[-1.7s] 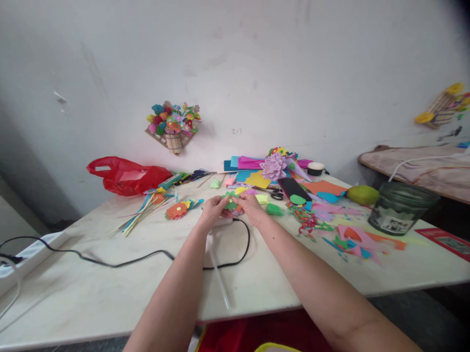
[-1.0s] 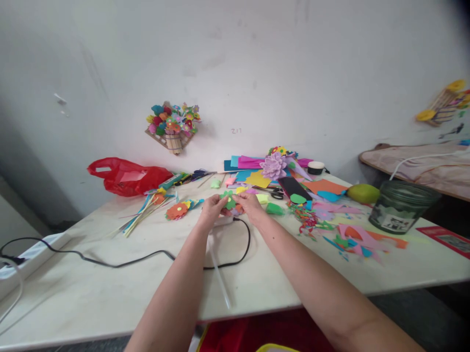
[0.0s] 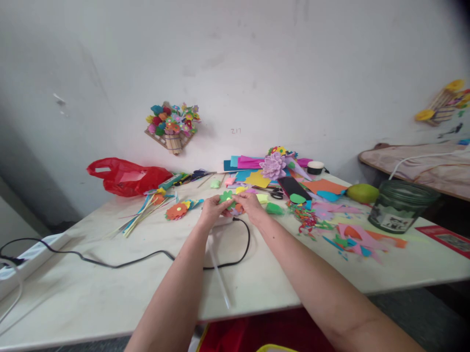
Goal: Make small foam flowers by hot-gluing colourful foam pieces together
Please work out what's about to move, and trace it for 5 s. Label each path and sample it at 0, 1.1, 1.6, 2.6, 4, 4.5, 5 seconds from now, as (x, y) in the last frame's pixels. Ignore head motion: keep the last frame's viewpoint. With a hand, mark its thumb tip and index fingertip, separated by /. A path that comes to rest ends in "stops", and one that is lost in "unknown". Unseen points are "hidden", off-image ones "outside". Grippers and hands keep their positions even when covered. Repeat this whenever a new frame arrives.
left hand: (233, 200)/(228, 204) (232, 199)/(229, 204) (226, 196)/(223, 206) (227, 196)/(225, 204) (226, 195)/(224, 204) (228, 197)/(225, 204) (219, 193)/(217, 199)

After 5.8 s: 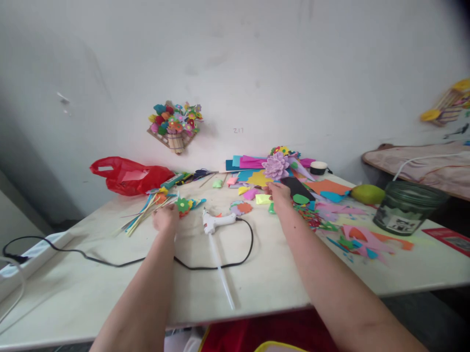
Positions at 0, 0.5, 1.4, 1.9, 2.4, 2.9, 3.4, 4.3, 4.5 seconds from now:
small clear bag of magenta clay: (249, 195) (249, 195) (246, 194) (249, 194) (228, 190) (230, 192) (232, 194) (234, 197) (235, 198)
left hand: (177, 205)/(174, 207) (206, 189)/(204, 186) (228, 199)/(229, 199) (230, 199)/(231, 198) (235, 193)/(225, 183) (233, 198)/(228, 188) (235, 200)/(231, 190) (235, 203)/(233, 191) (236, 204)/(235, 193)
right hand: (268, 183)/(267, 184) (266, 191)/(264, 190) (253, 190)/(254, 187) (256, 189)/(255, 188) (240, 188)/(243, 188) (241, 190)/(238, 188) (241, 193)/(239, 191) (241, 197)/(239, 195) (241, 198)/(239, 192)

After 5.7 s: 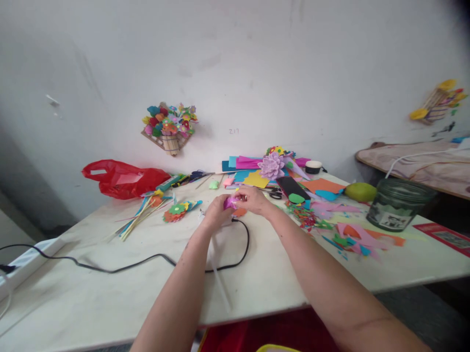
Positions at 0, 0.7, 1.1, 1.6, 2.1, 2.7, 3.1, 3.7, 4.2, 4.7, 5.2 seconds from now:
small clear bag of magenta clay: (230, 202) (230, 202) (230, 202) (228, 201) (227, 200) (228, 200) (230, 199) (232, 197) (230, 197) (251, 189) (247, 196)
small lump of magenta clay: hidden hidden hidden (249, 199) (254, 190) (252, 193) hidden hidden hidden hidden hidden
left hand: (233, 208)/(232, 199) (232, 206)/(232, 199) (234, 207)/(232, 198) (235, 206)/(232, 198) (233, 204)/(229, 195) (234, 203)/(229, 194) (235, 204)/(232, 194) (236, 201)/(233, 192) (233, 200)/(231, 192) (237, 201)/(232, 185) (236, 201)/(232, 189)
right hand: (236, 203)/(233, 200) (240, 204)/(238, 204) (238, 202)/(235, 200) (251, 200)/(250, 200) (256, 188)/(254, 187) (247, 190)/(248, 191) (240, 194)/(245, 198) (239, 196)/(244, 201) (243, 198)/(242, 199) (258, 184)/(261, 192) (261, 185)/(259, 188)

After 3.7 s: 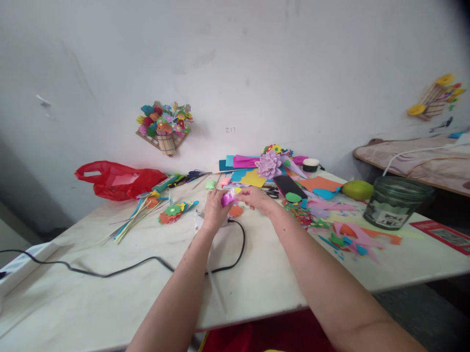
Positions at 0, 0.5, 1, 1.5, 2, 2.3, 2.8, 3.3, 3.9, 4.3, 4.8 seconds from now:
small clear bag of magenta clay: (228, 198) (225, 197) (247, 189) (242, 196) stops
left hand: (232, 201)/(229, 193) (228, 201)/(227, 192) (233, 201)/(227, 186) (231, 202)/(228, 189) (235, 203)/(235, 196) (236, 204)/(236, 198) (243, 205)/(244, 200) (231, 201)/(232, 202) (216, 199)/(218, 201) (215, 201)/(217, 202) (229, 210)/(228, 209)
right hand: (235, 197)/(240, 201) (238, 198)/(238, 199) (254, 184)/(257, 192) (258, 185)/(256, 188) (263, 190)/(268, 197) (298, 201)/(303, 208) (399, 232)/(395, 235) (316, 207)/(313, 210) (247, 196)/(252, 196) (245, 195)/(253, 195) (251, 198)/(248, 195)

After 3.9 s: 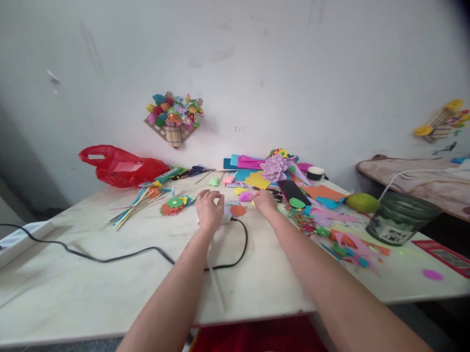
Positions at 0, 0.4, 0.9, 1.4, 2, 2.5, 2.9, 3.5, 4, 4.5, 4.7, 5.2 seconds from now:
small clear bag of magenta clay: (246, 197) (246, 197) (246, 197) (246, 197) (246, 197) (246, 197) (246, 197) (242, 188) (224, 197) stops
left hand: (222, 196)/(223, 198) (220, 197)/(222, 198) (233, 208)/(232, 207) (235, 214)/(233, 210) (228, 214)/(227, 209) (230, 213)/(232, 208) (223, 204)/(225, 199) (225, 201)/(225, 197) (226, 192)/(224, 192) (223, 192)/(221, 193) (222, 192)/(221, 194) (225, 205)/(230, 191)
right hand: (251, 196)/(256, 197) (250, 195)/(257, 195) (255, 198)/(252, 196) (263, 195)/(259, 192) (275, 193)/(272, 190) (256, 196)/(259, 194) (255, 197)/(251, 197) (251, 191)/(249, 192) (236, 200)/(236, 203) stops

